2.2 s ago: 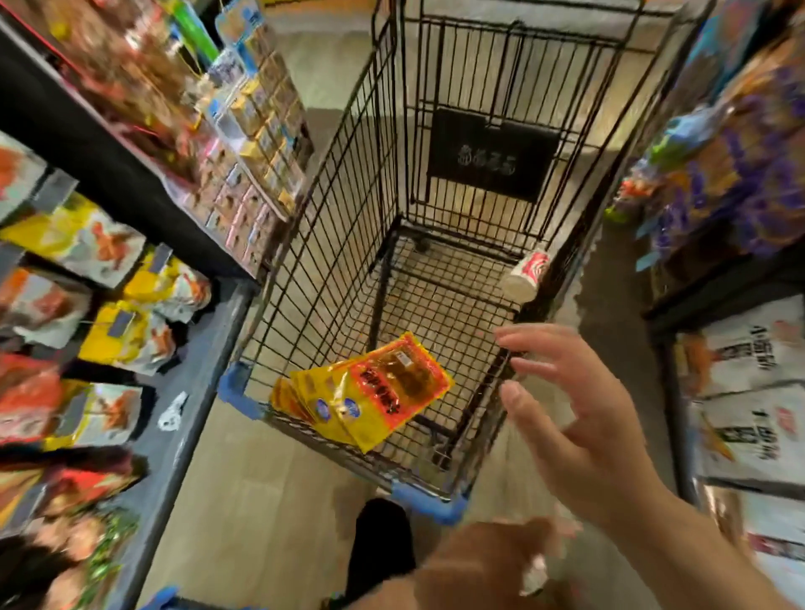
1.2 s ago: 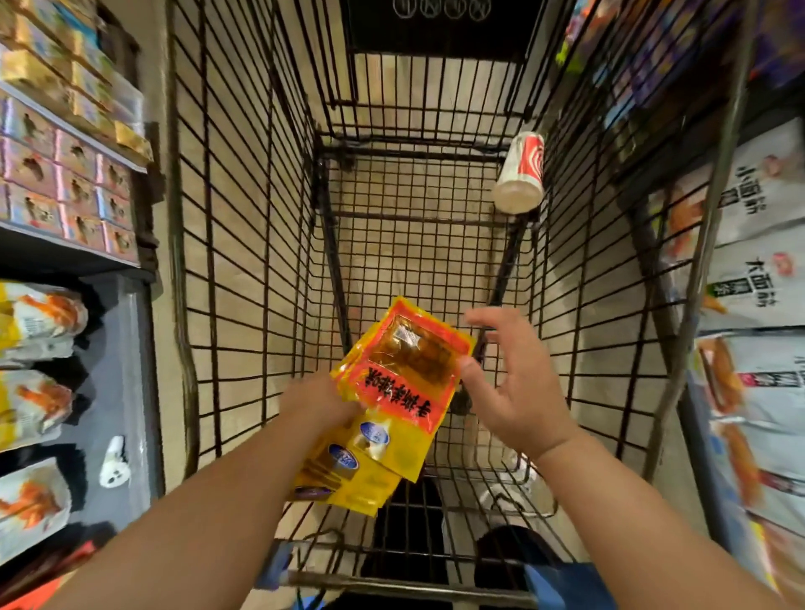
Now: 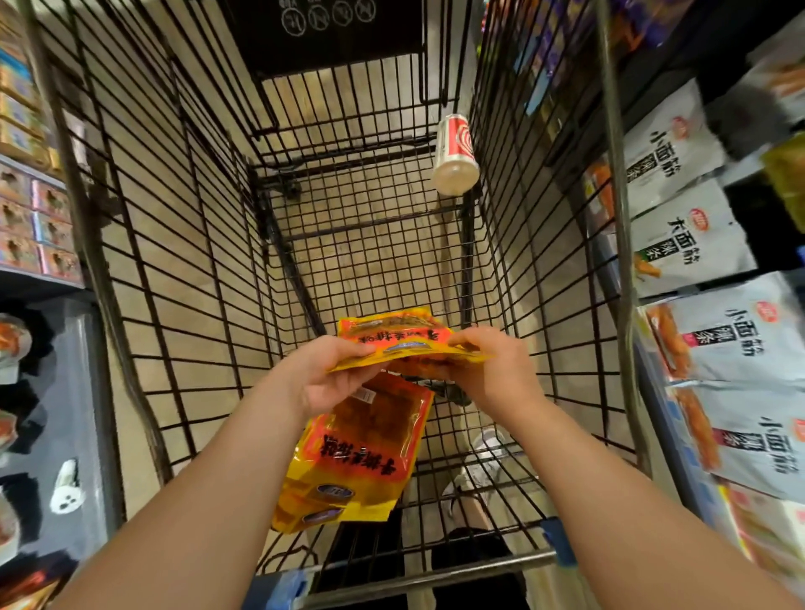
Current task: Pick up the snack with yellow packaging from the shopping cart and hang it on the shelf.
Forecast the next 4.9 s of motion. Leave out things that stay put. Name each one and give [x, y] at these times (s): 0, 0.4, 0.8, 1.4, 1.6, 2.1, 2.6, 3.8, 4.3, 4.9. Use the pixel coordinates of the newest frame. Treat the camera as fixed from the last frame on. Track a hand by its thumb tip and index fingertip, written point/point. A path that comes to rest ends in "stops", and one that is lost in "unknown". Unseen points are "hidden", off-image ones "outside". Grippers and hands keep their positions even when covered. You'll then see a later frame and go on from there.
yellow snack packet: [409, 360] [404, 344] [388, 314] [391, 315] [392, 312] [377, 273] hidden hidden hidden hidden
yellow snack packet: [402, 348] [392, 335] [397, 325] [404, 315] [402, 312] [380, 263] hidden hidden hidden hidden
yellow snack packet: [396, 335] [378, 326] [356, 303] [330, 276] [330, 271] [308, 223] hidden hidden hidden hidden
left hand: [374, 354]/[379, 348] [339, 327]/[352, 315] [340, 331]/[353, 305] [369, 312]/[342, 310] [378, 307]/[342, 309] [358, 258]/[361, 252] unknown
right hand: [443, 362]/[437, 348] [433, 331]/[439, 314] [415, 312]/[418, 295] [414, 299]/[435, 296] [415, 285]/[436, 291] [398, 251]/[424, 238] unknown

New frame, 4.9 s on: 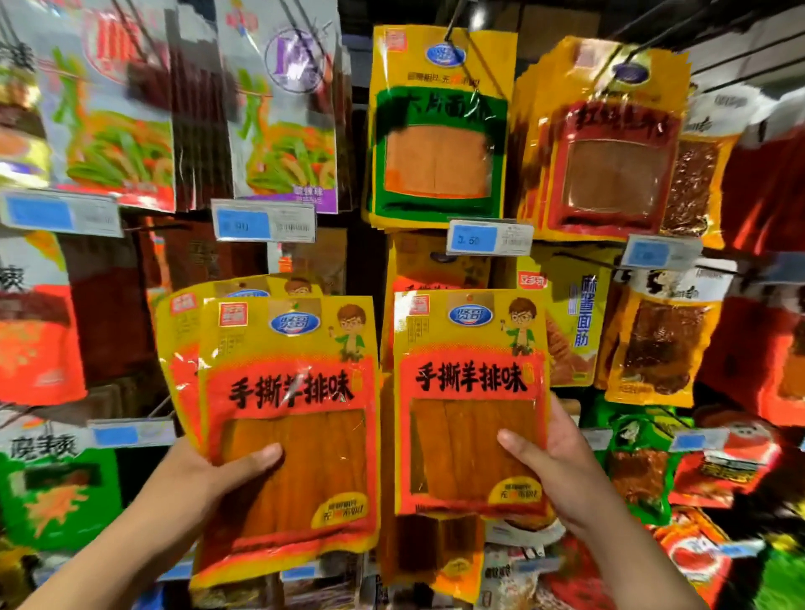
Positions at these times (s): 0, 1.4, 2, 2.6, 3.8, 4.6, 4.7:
yellow snack packet: [470, 402] [484, 352] [466, 398] [455, 364] [440, 303] [431, 292] [431, 292]
yellow snack packet: [289, 434] [326, 382] [328, 413] [320, 398] [317, 373] [382, 393] [404, 382]
yellow snack packet: [233, 396] [276, 346] [287, 366] [279, 353] [265, 335] [308, 367] [296, 369]
left hand: [270, 456]/[274, 421] [311, 405]/[296, 380] [316, 422]/[312, 394] [308, 409]/[303, 380] [301, 404]/[283, 367] [343, 405]/[338, 387] [316, 387]/[316, 376]
right hand: [496, 430]/[514, 374] [483, 384]/[501, 336] [481, 402]/[501, 359] [474, 369]/[491, 336] [447, 327]/[468, 330] [410, 409]/[414, 378] [425, 405]/[431, 374]

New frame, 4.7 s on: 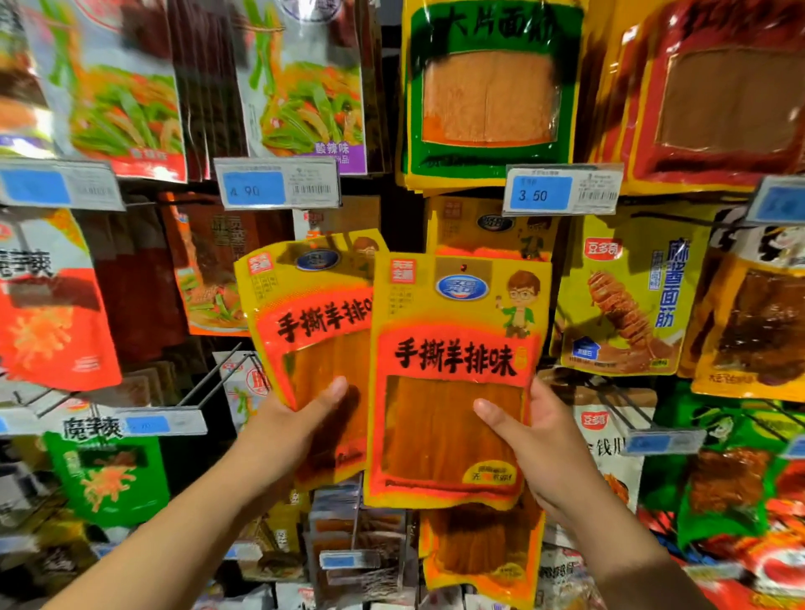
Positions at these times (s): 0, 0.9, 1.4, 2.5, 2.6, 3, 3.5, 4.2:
yellow snack packet: [453, 381] [504, 362] [504, 344] [504, 270] [504, 270] [504, 270] [504, 270] hidden
yellow snack packet: [324, 358] [340, 349] [339, 336] [381, 347] [421, 373] [483, 411] [507, 391] [512, 329]
left hand: [347, 380]/[347, 366] [336, 389]/[340, 372] [339, 366]/[339, 345] [378, 384]/[379, 370] [404, 404]/[405, 385] [445, 370]/[447, 371] [465, 325]/[475, 318] [477, 266]/[485, 267]
right hand: [477, 404]/[483, 365] [525, 360]/[538, 327] [530, 341]/[537, 312] [505, 323]/[519, 316] [473, 333]/[471, 323] [531, 374]/[521, 350] [567, 326]/[551, 313] [580, 287]/[568, 277]

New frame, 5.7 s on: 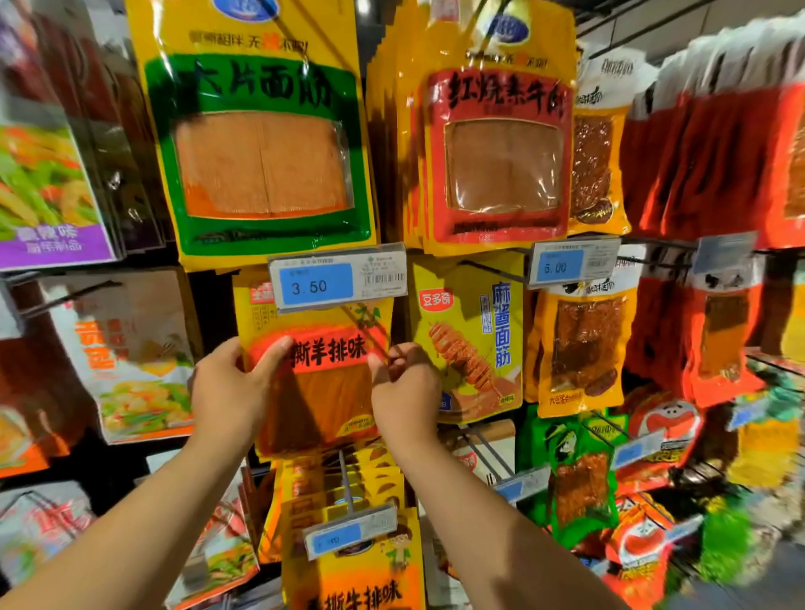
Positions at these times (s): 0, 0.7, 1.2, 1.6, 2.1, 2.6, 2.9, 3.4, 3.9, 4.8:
left hand: [284, 337]/[275, 353] [269, 479]/[260, 418] outside unknown
right hand: [374, 356]/[385, 358] [391, 467]/[389, 434] unknown

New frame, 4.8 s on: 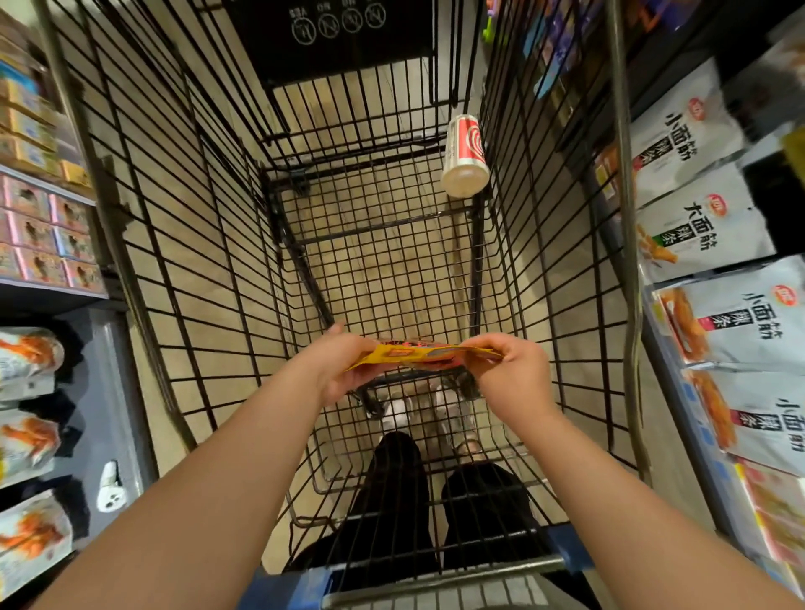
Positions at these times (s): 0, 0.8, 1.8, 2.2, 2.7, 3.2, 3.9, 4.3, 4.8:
yellow snack packet: [415, 358] [407, 287] [424, 248] hidden hidden hidden hidden hidden hidden
yellow snack packet: [409, 350] [390, 291] [352, 264] [457, 192] hidden hidden hidden hidden hidden
left hand: [376, 344]/[378, 341] [370, 287]/[357, 284] [393, 255]/[386, 241] [663, 262]/[601, 181] unknown
right hand: [463, 353]/[456, 347] [437, 279]/[448, 272] [437, 276]/[475, 258] outside unknown

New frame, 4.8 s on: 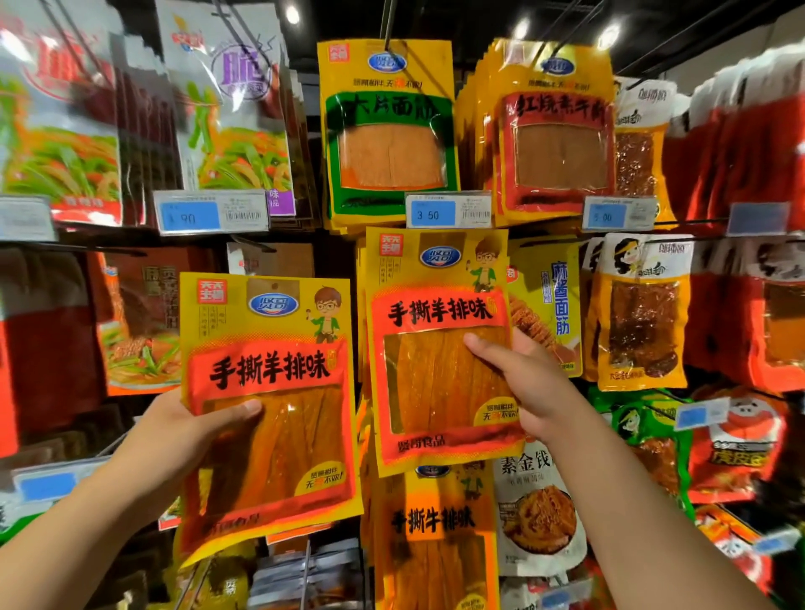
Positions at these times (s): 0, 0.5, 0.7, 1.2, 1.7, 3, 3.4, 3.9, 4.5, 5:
yellow snack packet: [444, 348] [439, 349] [438, 349] [440, 342] [436, 330] [422, 315] [419, 254] hidden hidden hidden
yellow snack packet: [268, 413] [265, 415] [264, 414] [261, 405] [259, 413] [293, 378] [412, 389] [438, 352] [440, 338] [443, 319]
left hand: [255, 406]/[258, 387] [254, 407]/[255, 396] [253, 407]/[255, 395] [249, 404]/[248, 392] [256, 415]/[247, 398] [286, 375]/[284, 370] [413, 395]/[403, 381] [381, 271]/[407, 296] [379, 266]/[403, 280] [387, 252]/[407, 266]
right hand: [465, 339]/[462, 322] [466, 344]/[464, 321] [465, 345]/[463, 322] [463, 340]/[468, 315] [461, 336]/[464, 312] [431, 320]/[463, 331] [469, 316]/[473, 307] [485, 284]/[491, 277] [492, 283]/[490, 275] [496, 271]/[499, 267]

